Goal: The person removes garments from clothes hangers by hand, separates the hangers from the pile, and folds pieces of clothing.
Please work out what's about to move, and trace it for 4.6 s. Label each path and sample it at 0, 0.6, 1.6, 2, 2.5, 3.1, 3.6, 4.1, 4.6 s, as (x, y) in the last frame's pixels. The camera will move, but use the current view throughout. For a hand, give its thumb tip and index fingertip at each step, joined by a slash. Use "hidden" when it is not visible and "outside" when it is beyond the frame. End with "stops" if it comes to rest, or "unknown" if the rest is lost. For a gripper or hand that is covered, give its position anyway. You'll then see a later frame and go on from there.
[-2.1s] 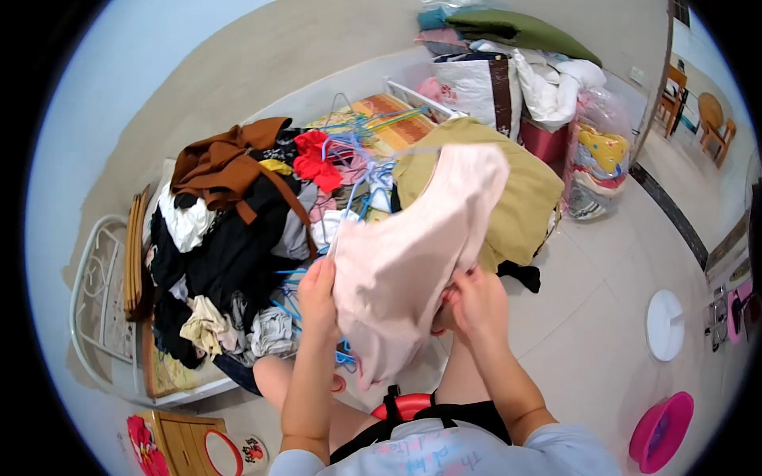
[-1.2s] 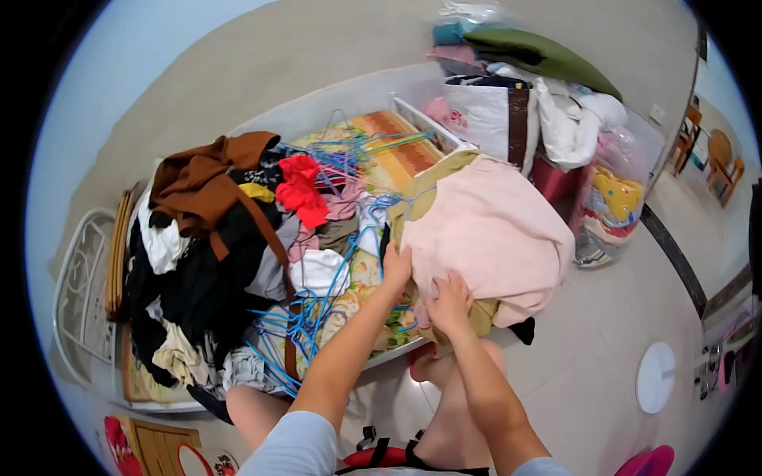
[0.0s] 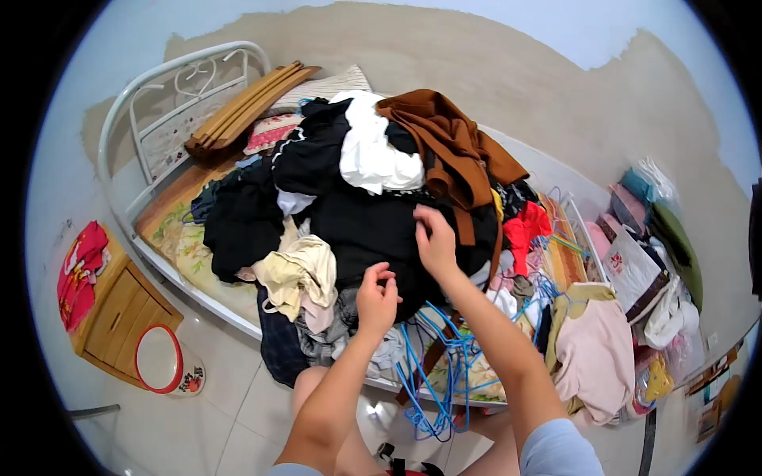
white garment: (375, 152) (368, 183) (398, 316) (352, 273) (356, 278) (348, 286) (328, 273) (314, 269) (314, 269)
mustard yellow shirt: (497, 205) (497, 205) (497, 205) (497, 205) (378, 170) (418, 270) (381, 189) (419, 208) (412, 271)
black floral garment: hidden hidden (357, 153) (357, 153) (357, 153) (357, 153) (357, 153) (357, 153) (398, 219)
left hand: (392, 281)/(387, 266) (349, 255)/(348, 250) (351, 288)/(350, 280) (325, 254)/(294, 251) (354, 256)/(312, 238) (348, 272)/(312, 248) (309, 244)/(293, 231) (360, 250)/(336, 232) (363, 258)/(340, 233)
right hand: (419, 227)/(419, 214) (393, 252)/(395, 256) (502, 305)/(491, 316) (364, 177)/(370, 169) (376, 190)/(382, 185) (429, 375)/(440, 370) (382, 187)/(388, 188) (369, 180)/(378, 179) (425, 263)/(435, 268)

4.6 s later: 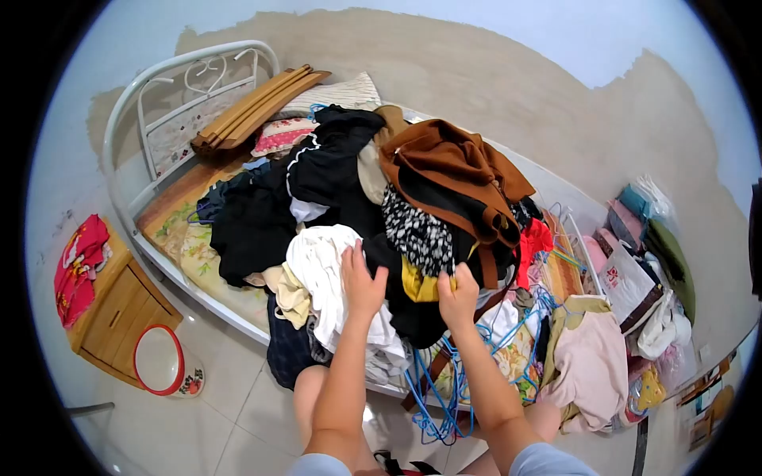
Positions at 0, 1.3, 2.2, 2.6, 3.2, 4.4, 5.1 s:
mustard yellow shirt: (421, 281) (486, 390) (568, 407) (565, 415) outside (441, 464) outside
black floral garment: (419, 233) (405, 297) (517, 390) stops
blue plastic hanger: hidden hidden (546, 376) (546, 376) (546, 376) (566, 444) (566, 465)
left hand: (380, 268)/(358, 243) (367, 274)/(357, 273) (497, 336)/(502, 333) (532, 387)/(527, 373) (413, 461)/(418, 451) (420, 399)/(415, 391) (455, 426)/(452, 411)
right hand: (442, 275)/(451, 280) (523, 449)/(506, 451) outside (588, 444)/(602, 431) outside/(473, 471) outside outside

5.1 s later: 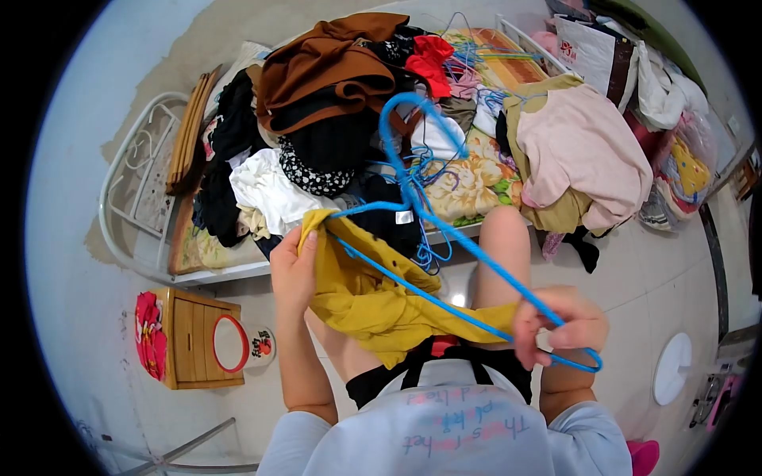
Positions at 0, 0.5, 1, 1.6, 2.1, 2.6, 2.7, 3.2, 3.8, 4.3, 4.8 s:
mustard yellow shirt: (371, 297) (363, 281) (346, 268) (398, 263) (416, 269) (412, 299) (418, 291) (412, 303) (421, 245) (460, 197) (487, 213)
blue plastic hanger: (435, 244) (405, 254) (382, 191) (359, 185) (347, 230) (378, 259) (378, 249) (430, 291) (507, 197) (501, 167) (566, 160)
left hand: (315, 234)/(322, 224) (316, 267)/(319, 238) (287, 236)/(287, 226) (283, 250)/(288, 246) (312, 248)/(319, 240) (339, 265)/(342, 260) (335, 260)/(339, 257) (374, 255)/(386, 248) (272, 173)/(267, 163) (429, 266)/(424, 236) (387, 245)/(384, 220)
right hand: (539, 338)/(515, 334) (493, 330)/(472, 330) (434, 266)/(406, 274) (542, 228)/(537, 222) (524, 213)/(503, 205) (473, 220)/(457, 216) (482, 238)/(466, 223) (435, 316)/(420, 309) (526, 229)/(504, 232) (511, 174)/(499, 162) (535, 164)/(529, 164)

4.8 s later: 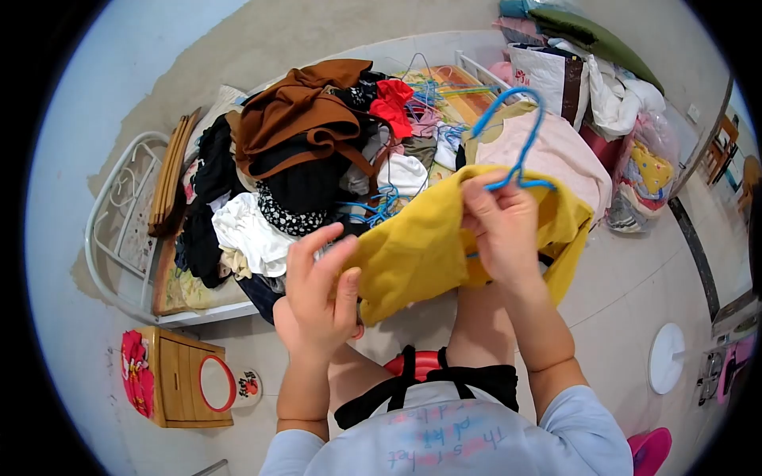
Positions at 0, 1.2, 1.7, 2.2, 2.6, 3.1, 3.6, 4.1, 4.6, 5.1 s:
mustard yellow shirt: (446, 238) (592, 137) (531, 166) stops
blue plastic hanger: (517, 181) (555, 68) (481, 128) stops
small black top: (358, 248) (358, 248) (358, 248) (363, 252) (346, 262) (317, 276) (337, 284) (332, 278) (354, 266) (307, 294)
blue plastic hanger: hidden (381, 216) (381, 216) (381, 216) (388, 220) (384, 226) (383, 219) (421, 189) (407, 202) (438, 189)
left hand: (354, 263)/(349, 242) (522, 137)/(535, 141) (475, 185)/(463, 175) (372, 267)/(336, 243) (333, 255)/(323, 250) (286, 263)/(293, 257) (308, 266)/(319, 260) (289, 263)/(301, 252) (339, 259)/(331, 241) (251, 290)/(242, 282)
right hand: (470, 185)/(466, 186) (544, 219)/(557, 204) (506, 219)/(509, 208) (424, 263)/(429, 253) (416, 238)/(418, 238) (425, 237)/(426, 245) (411, 229)/(407, 236) (457, 247)/(448, 256) (393, 281)/(402, 270) (403, 261)/(413, 255)

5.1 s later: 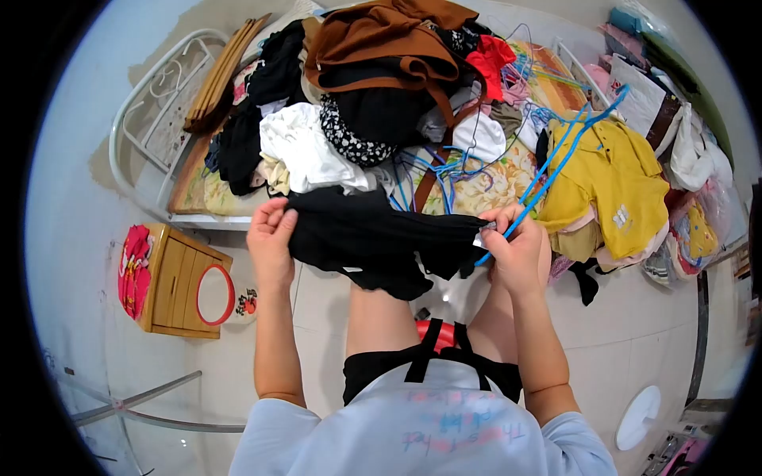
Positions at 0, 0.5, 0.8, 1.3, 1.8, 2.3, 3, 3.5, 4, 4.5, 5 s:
small black top: (375, 240) (389, 239) (393, 247) (391, 247) (385, 245) (392, 254) (334, 213) (368, 206) (363, 237) (380, 219) (442, 239)
blue plastic hanger: (554, 173) (511, 132) (474, 180) (437, 188) (419, 189) (447, 191) (462, 192) (460, 194) (464, 204) (456, 215) (476, 184)
left hand: (293, 213)/(284, 200) (302, 197)/(294, 192) (344, 250)/(345, 253) (352, 258)/(350, 267) (330, 242)/(355, 234) (363, 235)/(365, 235) (300, 216)/(313, 205) (347, 235)/(353, 213) (295, 202)/(338, 195) (325, 166)/(369, 160) (412, 219)/(420, 220)
right hand: (489, 234)/(503, 232) (483, 191)/(484, 189) (453, 251)/(454, 249) (423, 276)/(424, 275) (403, 278)/(402, 274) (433, 276)/(432, 274) (464, 286)/(460, 281) (469, 295)/(467, 289) (473, 300)/(470, 296) (485, 310)/(481, 304) (476, 310)/(474, 303)

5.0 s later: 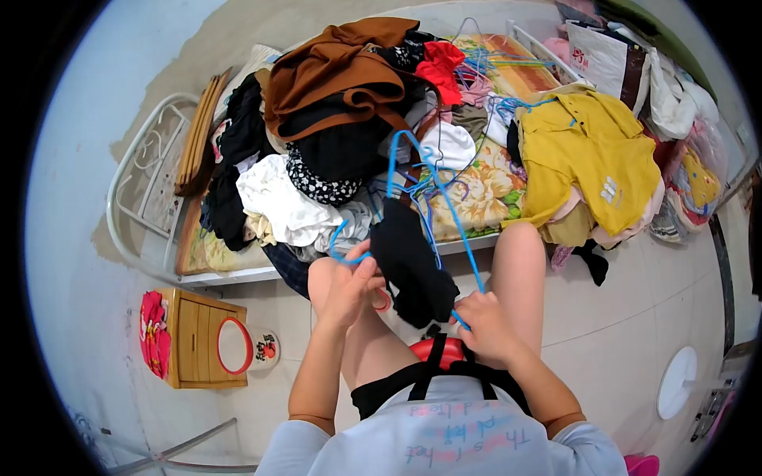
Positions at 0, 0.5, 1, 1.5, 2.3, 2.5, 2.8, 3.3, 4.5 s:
small black top: (411, 264) (418, 280) (447, 267) (461, 242) (405, 222) (426, 249) (436, 256) (445, 259) (498, 280)
blue plastic hanger: (435, 202) (448, 216) (427, 320) (407, 299) (357, 213) (350, 231) (380, 256) (398, 261) (502, 191)
left hand: (372, 254)/(385, 251) (373, 269)/(393, 254) (399, 281)/(409, 271) (364, 256)/(379, 246) (277, 211)/(284, 192) (284, 207)/(295, 191) (339, 209)/(349, 200) (352, 210)/(368, 203) (379, 204)/(381, 185)
right hand: (462, 326)/(458, 319) (426, 300)/(435, 296) (505, 199)/(478, 195) (543, 262)/(527, 228) (497, 281)/(483, 274) (557, 241)/(556, 224) (512, 235)/(528, 207) (499, 212)/(508, 208) (595, 298)/(558, 266)

